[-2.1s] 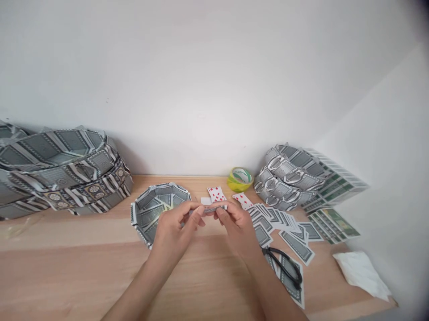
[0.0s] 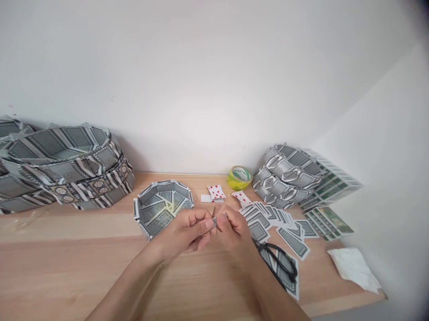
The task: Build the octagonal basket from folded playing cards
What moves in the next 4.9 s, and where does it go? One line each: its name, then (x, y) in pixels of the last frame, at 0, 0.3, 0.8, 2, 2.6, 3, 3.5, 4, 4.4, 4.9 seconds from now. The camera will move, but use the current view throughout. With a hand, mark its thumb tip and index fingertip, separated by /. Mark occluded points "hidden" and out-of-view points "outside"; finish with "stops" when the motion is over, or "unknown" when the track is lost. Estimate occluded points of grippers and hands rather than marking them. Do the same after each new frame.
folded playing card strip: (216, 220) (214, 213) (216, 210) (205, 212) (207, 210) (207, 215) (204, 210) (200, 209) stops
left hand: (216, 218)/(209, 235) (213, 216)/(212, 229) (210, 213)/(207, 226) (208, 209)/(201, 219) (207, 212)/(209, 213) (210, 213)/(207, 211) (206, 204)/(200, 216) (202, 200)/(194, 217) stops
right hand: (218, 213)/(220, 232) (216, 208)/(218, 224) (230, 201)/(229, 221) (211, 216)/(210, 216) (214, 207)/(214, 201) (221, 210)/(216, 210) (210, 214)/(208, 211) (203, 227)/(203, 214) (208, 216)/(205, 210) (210, 214)/(206, 212)

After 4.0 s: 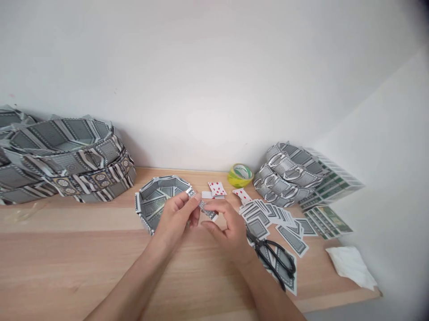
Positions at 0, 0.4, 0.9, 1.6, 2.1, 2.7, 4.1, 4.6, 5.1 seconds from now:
folded playing card strip: (202, 204) (201, 202) (202, 202) (217, 220) (202, 200) (202, 204) (208, 203) (211, 203) (213, 204)
left hand: (204, 195)/(196, 212) (202, 194)/(197, 209) (204, 195)/(198, 210) (222, 217)/(215, 214) (205, 199)/(201, 203) (207, 200)/(203, 206) (209, 202)/(201, 190) (215, 203)/(210, 216) (208, 208)/(209, 218)
right hand: (205, 222)/(205, 209) (209, 210)/(206, 205) (211, 209)/(208, 207) (219, 203)/(216, 205) (211, 216)/(201, 201) (213, 211)/(206, 208) (208, 206)/(211, 220) (207, 207)/(207, 223) (213, 203)/(216, 211)

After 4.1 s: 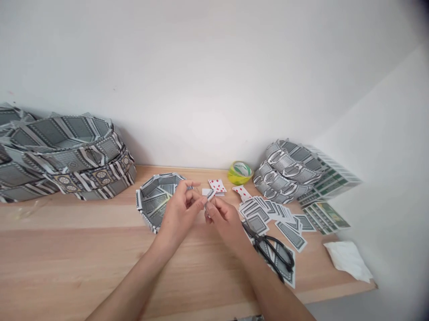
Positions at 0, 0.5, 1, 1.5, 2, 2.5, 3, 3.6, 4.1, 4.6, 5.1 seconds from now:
folded playing card strip: (208, 200) (212, 199) (213, 201) (209, 212) (206, 211) (204, 210) (207, 205) stops
left hand: (210, 198)/(202, 187) (215, 199)/(210, 212) (208, 204)/(209, 214) (211, 204)/(205, 216) (212, 202)/(204, 213) (211, 198)/(206, 211) (207, 198)/(206, 210) (206, 200)/(205, 212) (214, 204)/(211, 207) (213, 207)/(209, 215) (209, 208)/(214, 216)
right hand: (209, 202)/(211, 216) (208, 203)/(208, 219) (213, 199)/(216, 208) (217, 206)/(208, 201) (219, 210)/(208, 204) (217, 210)/(207, 208) (219, 203)/(213, 203) (209, 203)/(211, 209) (215, 202)/(216, 207) (212, 203)/(214, 210) (212, 206)/(216, 214)

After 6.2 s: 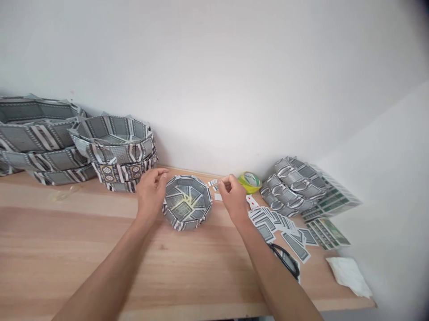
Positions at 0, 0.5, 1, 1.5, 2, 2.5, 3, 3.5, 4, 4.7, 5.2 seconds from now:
folded playing card strip: (214, 185) (208, 183) stops
left hand: (165, 175)/(169, 173) (166, 177)/(172, 177) (168, 179)/(174, 179) stops
right hand: (221, 182)/(222, 188) (213, 180)/(215, 185) (212, 179)/(214, 183) (213, 179)/(213, 182) (211, 178)/(211, 182) (209, 180)/(208, 184) (213, 179)/(211, 182) (211, 177)/(211, 180) (209, 175)/(208, 178) (214, 178)/(214, 181) (211, 179)/(210, 182)

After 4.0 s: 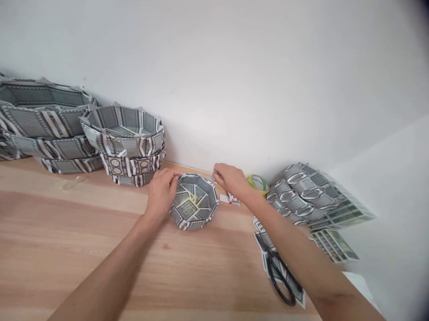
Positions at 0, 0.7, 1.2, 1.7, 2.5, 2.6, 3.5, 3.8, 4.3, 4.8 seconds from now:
folded playing card strip: (213, 179) (214, 182) (213, 182) (214, 184) hidden hidden (218, 186) stops
right hand: (218, 175)/(216, 177) (222, 178)/(221, 181) (219, 179)/(218, 182) (218, 181)/(216, 183) (218, 185)/(217, 187) (218, 186)/(217, 187) (219, 189)/(215, 187) (221, 190)/(214, 186) (222, 191)/(212, 185) (221, 194)/(213, 187)

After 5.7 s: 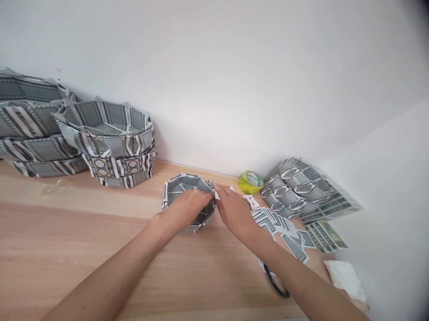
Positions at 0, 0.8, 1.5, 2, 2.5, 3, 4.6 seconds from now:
folded playing card strip: (212, 188) (214, 185) (212, 189) (222, 204) (222, 204) (221, 206) (219, 194)
left hand: (199, 202)/(212, 201) (204, 197)/(208, 196) (219, 190)/(214, 194) (223, 205)/(221, 209) (223, 207)/(226, 204) (225, 200)/(224, 207) unknown
right hand: (220, 198)/(212, 184) (218, 182)/(215, 182) (217, 189)/(214, 187) (225, 201)/(217, 196) (227, 202)/(224, 203) (229, 202)/(226, 205) (226, 193)/(227, 197)

